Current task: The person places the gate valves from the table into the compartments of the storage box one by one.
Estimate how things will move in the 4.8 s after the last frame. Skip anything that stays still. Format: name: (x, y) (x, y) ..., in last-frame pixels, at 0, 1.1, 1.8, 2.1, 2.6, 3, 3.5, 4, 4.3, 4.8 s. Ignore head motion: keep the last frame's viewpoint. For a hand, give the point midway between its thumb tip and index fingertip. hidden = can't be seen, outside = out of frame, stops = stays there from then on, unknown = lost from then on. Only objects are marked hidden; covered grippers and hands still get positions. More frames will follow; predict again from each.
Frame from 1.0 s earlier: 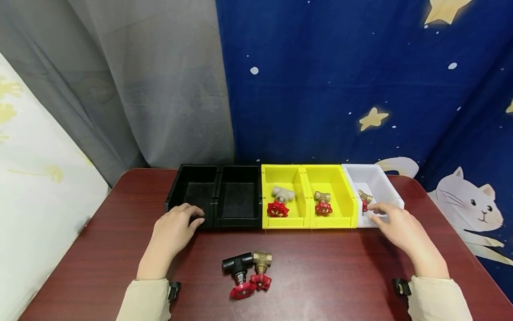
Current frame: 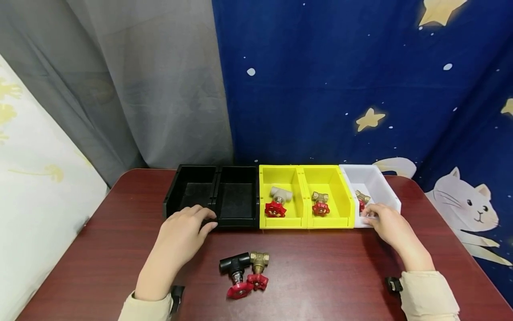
black gate valve with red handwheel: (236, 274) (236, 274) (243, 272) (243, 272) (242, 271) (237, 265) (236, 252) (239, 242) (238, 227) (242, 207)
left hand: (210, 222) (248, 268) (243, 278) (242, 277) (243, 275) (240, 267) (240, 253) (244, 241) (243, 225) (246, 206)

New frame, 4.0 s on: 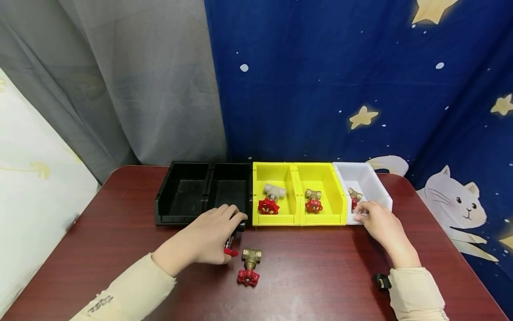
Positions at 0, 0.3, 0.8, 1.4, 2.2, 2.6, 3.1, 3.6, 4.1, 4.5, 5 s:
black gate valve with red handwheel: (231, 239) (230, 224) (234, 204) (236, 197) (239, 202) (239, 203) (239, 203) (237, 201) stops
left hand: (236, 238) (235, 222) (239, 203) (238, 193) (238, 197) (237, 198) (237, 199) (238, 200) (238, 205) (239, 210) (244, 230)

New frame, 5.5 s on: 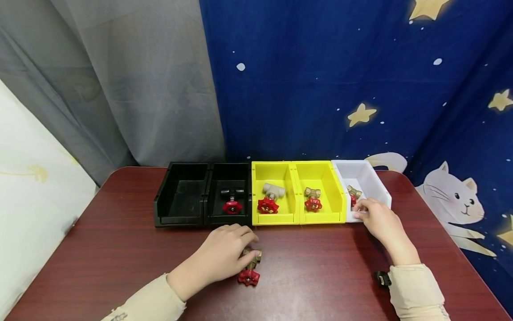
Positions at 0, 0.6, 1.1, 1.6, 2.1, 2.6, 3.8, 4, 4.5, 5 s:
brass gate valve with red handwheel: (250, 267) (252, 266) (252, 268) (253, 267) (249, 272) (237, 266) (196, 239) (192, 234) (186, 220) (185, 206)
left hand: (253, 249) (258, 265) (257, 271) (256, 270) (252, 274) (242, 268) (201, 237) (196, 230) (189, 215) (187, 202)

